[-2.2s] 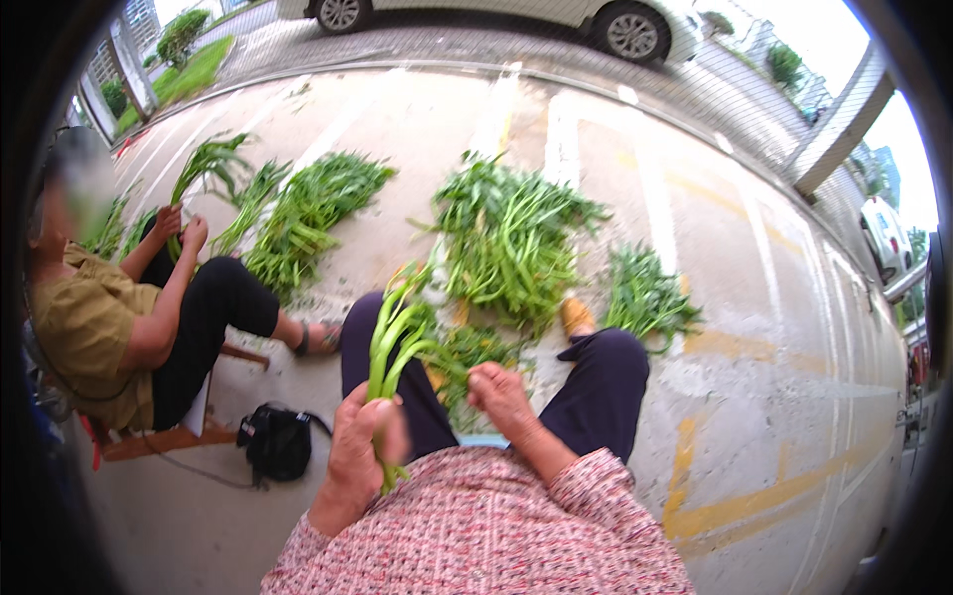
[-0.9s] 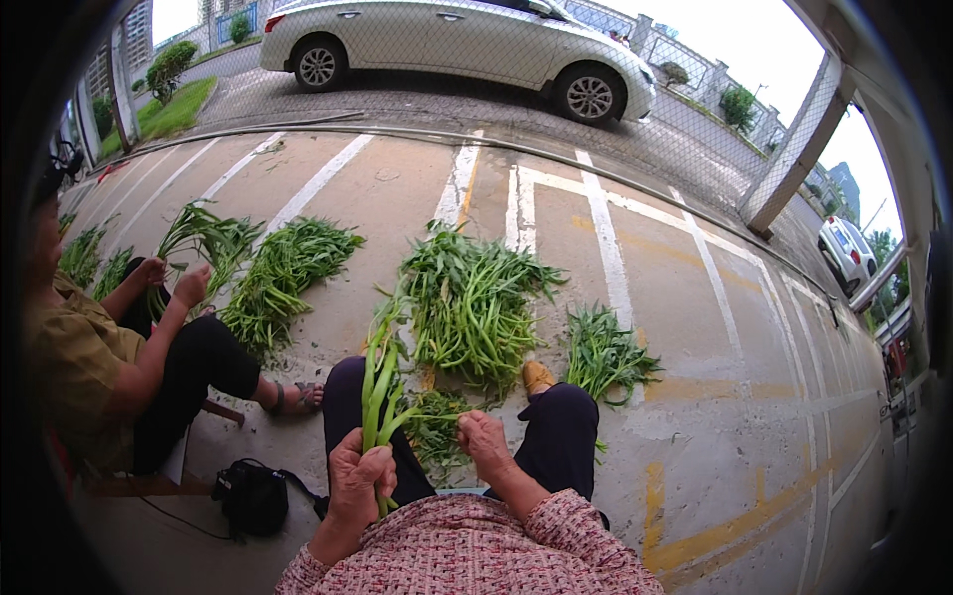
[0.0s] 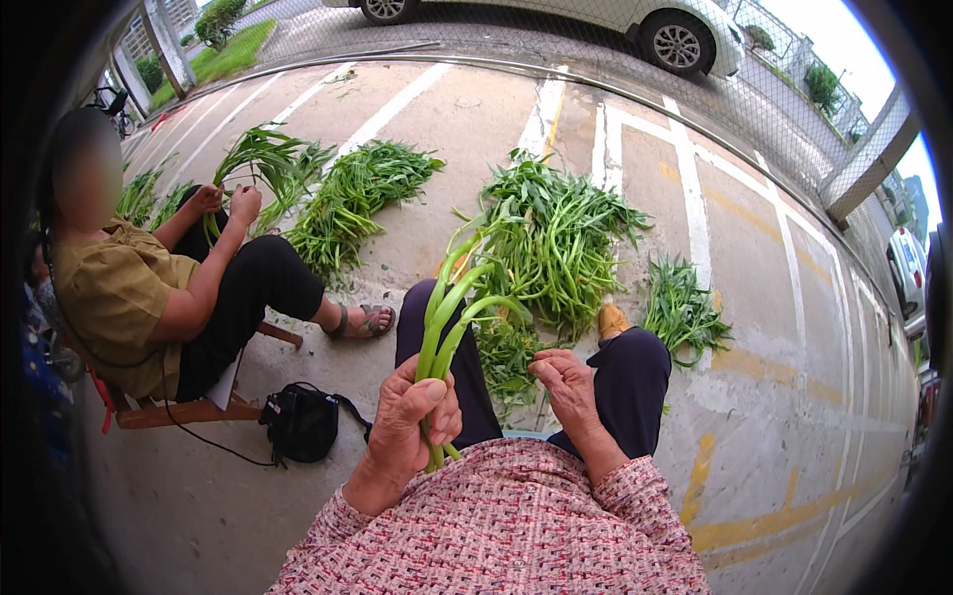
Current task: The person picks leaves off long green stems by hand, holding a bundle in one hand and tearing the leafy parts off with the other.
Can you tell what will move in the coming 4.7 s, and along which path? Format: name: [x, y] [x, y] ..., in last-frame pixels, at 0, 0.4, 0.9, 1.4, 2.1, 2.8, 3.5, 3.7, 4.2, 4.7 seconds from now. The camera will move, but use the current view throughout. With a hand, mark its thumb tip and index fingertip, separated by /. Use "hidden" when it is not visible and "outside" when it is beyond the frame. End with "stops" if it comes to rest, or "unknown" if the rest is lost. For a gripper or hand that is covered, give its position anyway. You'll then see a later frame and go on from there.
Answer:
bundle of long green leafy stems: [444, 333] [447, 336] [459, 342] [463, 344] [455, 348] [471, 355] [469, 353] [472, 353] [483, 360] [488, 356]
left hand: [436, 384]/[446, 380] [439, 384]/[449, 380] [454, 389]/[465, 387] [459, 395]/[465, 392] [454, 401]/[455, 398] [466, 407]/[469, 405] [465, 408]/[466, 406] [469, 408]/[467, 408] [482, 416]/[481, 408] [483, 419]/[482, 413]
right hand: [540, 367]/[533, 359] [541, 360]/[535, 352] [519, 351]/[516, 337] [540, 350]/[532, 350] [549, 353]/[547, 358] [538, 345]/[534, 342] [520, 358]/[523, 334] [519, 361]/[525, 338] [510, 368]/[517, 358] [518, 373]/[521, 366]

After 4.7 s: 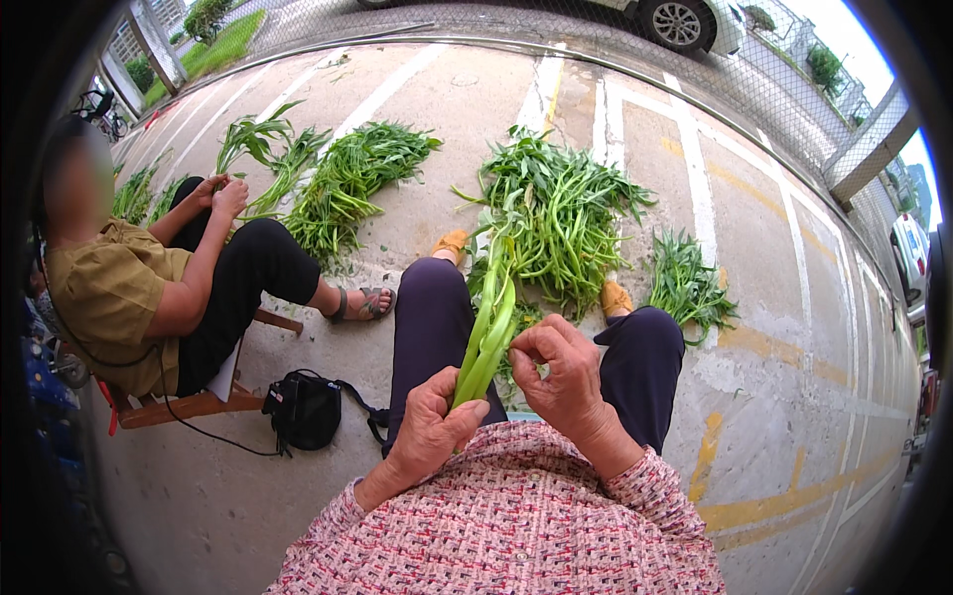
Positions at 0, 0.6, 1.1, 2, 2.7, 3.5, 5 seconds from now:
bundle of long green leafy stems: [488, 336] [488, 333] [466, 332] [450, 330] [430, 326] [409, 329] [457, 354]
left hand: [484, 403]/[483, 396] [483, 406]/[479, 401] [463, 396]/[459, 395] [480, 404]/[461, 378] [463, 393]/[443, 366] [431, 394]/[419, 367] [448, 431]/[441, 412]
right hand: [521, 354]/[523, 346] [517, 354]/[521, 350] [596, 310]/[591, 316] [488, 399]/[491, 393] [477, 427]/[476, 423] [515, 371]/[521, 366] [521, 343]/[520, 329]

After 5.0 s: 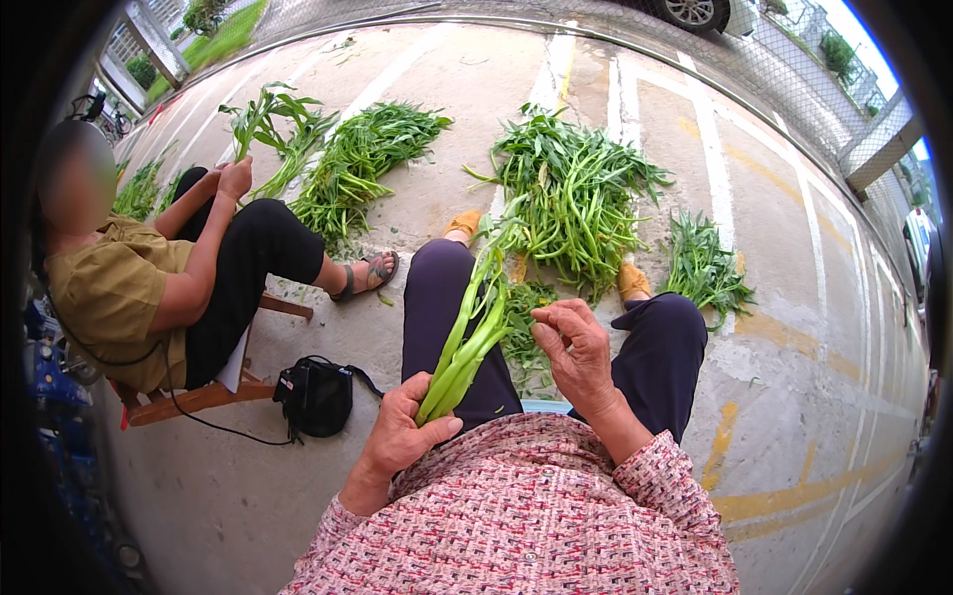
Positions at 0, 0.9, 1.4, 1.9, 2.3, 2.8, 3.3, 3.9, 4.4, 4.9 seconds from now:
bundle of long green leafy stems: [471, 342] [486, 356] [465, 345] [461, 342] [460, 343] [470, 354] [454, 343] [451, 343] [457, 348] [466, 351]
left hand: [461, 423]/[453, 403] [461, 437]/[456, 417] [448, 422]/[442, 405] [443, 419]/[441, 394] [443, 420]/[439, 397] [445, 428]/[442, 408] [441, 419]/[436, 396] [444, 414]/[433, 396] [443, 422]/[438, 400] [449, 425]/[442, 403]
right hand: [539, 330]/[537, 315] [549, 332]/[550, 319] [576, 339]/[560, 347] [582, 351]/[568, 357] [575, 347]/[571, 353] [587, 328]/[581, 334] [593, 326]/[583, 314] [590, 332]/[583, 327] [563, 338]/[561, 322] [536, 328]/[534, 309]

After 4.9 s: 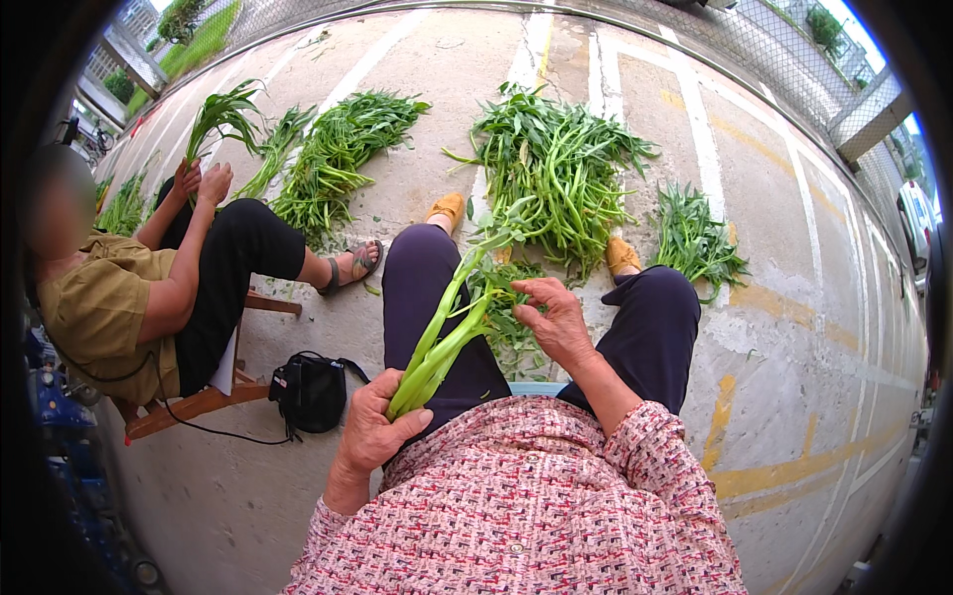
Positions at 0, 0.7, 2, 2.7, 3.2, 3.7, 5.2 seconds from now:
right hand: [519, 308]/[516, 289] [534, 303]/[527, 305] [568, 301]/[567, 295] [538, 310]/[537, 283] [527, 311]/[523, 299] [536, 306]/[535, 309] [385, 545]/[336, 533]

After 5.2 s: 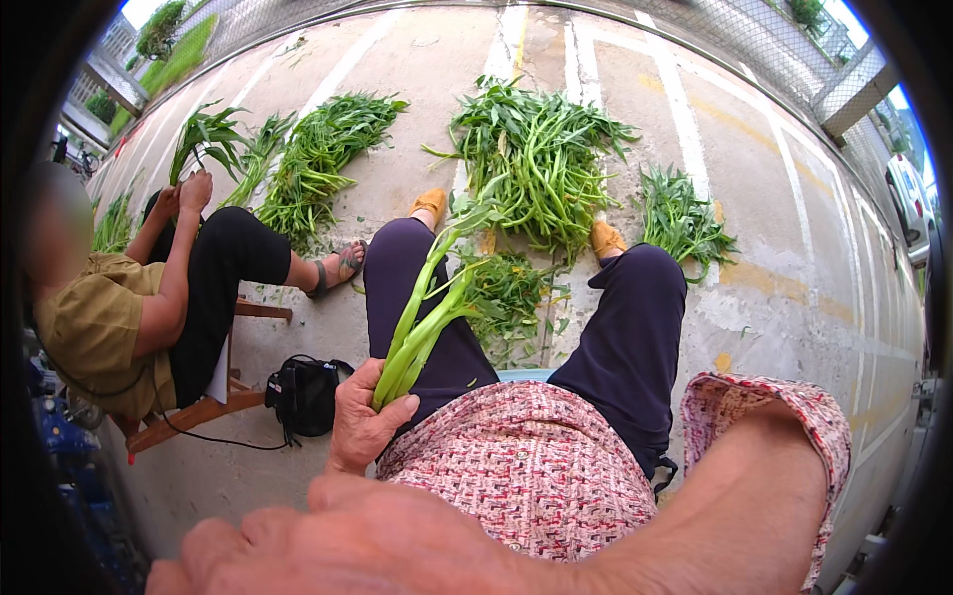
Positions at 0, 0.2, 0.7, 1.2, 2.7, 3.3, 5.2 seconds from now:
bundle of long green leafy stems: [423, 320] [423, 319] [423, 320] [428, 330] [447, 335] [436, 329] [453, 333]
left hand: [419, 398]/[408, 378] [423, 396]/[412, 376] [423, 399]/[417, 376] [424, 405]/[418, 380] [433, 415]/[429, 391] stops
right hand: [354, 522]/[308, 511] [379, 526]/[332, 514] [465, 438]/[375, 445] [546, 298]/[538, 293] [507, 289]/[506, 287] [552, 278]/[545, 289] [520, 288]/[516, 281]

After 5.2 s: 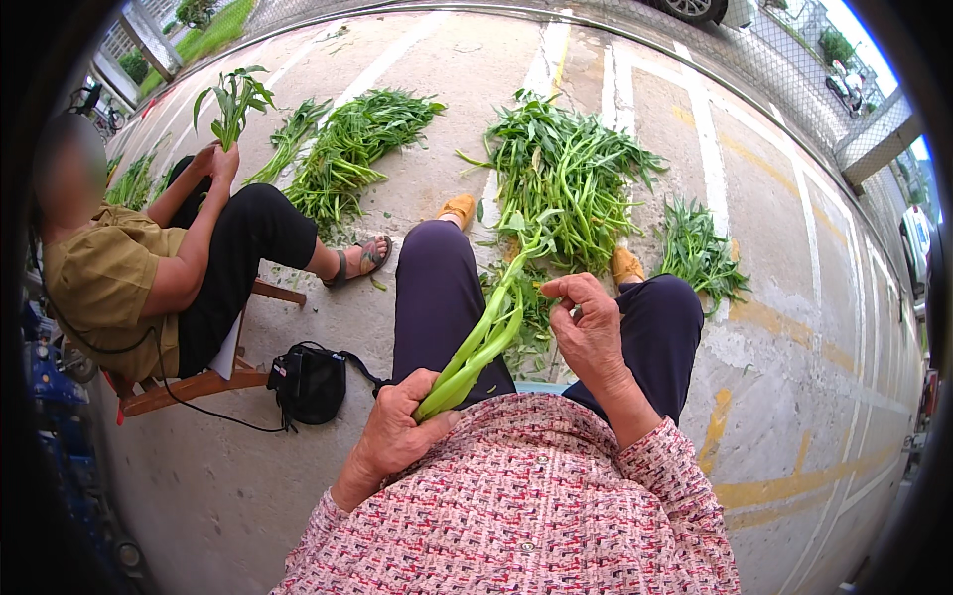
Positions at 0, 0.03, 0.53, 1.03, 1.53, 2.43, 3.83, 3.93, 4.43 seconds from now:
bundle of long green leafy stems: [482, 338] [483, 338] [485, 343] [487, 344] [466, 332] [413, 310] [519, 288] [519, 287] [516, 276]
left hand: [455, 415]/[453, 392] [455, 415]/[453, 392] [458, 415]/[457, 391] [466, 414]/[463, 389] [451, 412]/[447, 391] [402, 365]/[413, 353] [461, 395]/[454, 368] [459, 395]/[451, 362] [444, 366]/[422, 313]
right hand: [551, 301]/[547, 294] [549, 302]/[545, 293] [514, 326]/[517, 319] [514, 325]/[520, 324] [579, 280]/[582, 284] [538, 322]/[537, 320] [571, 291]/[540, 251] [568, 293]/[541, 250] [551, 288]/[530, 253]

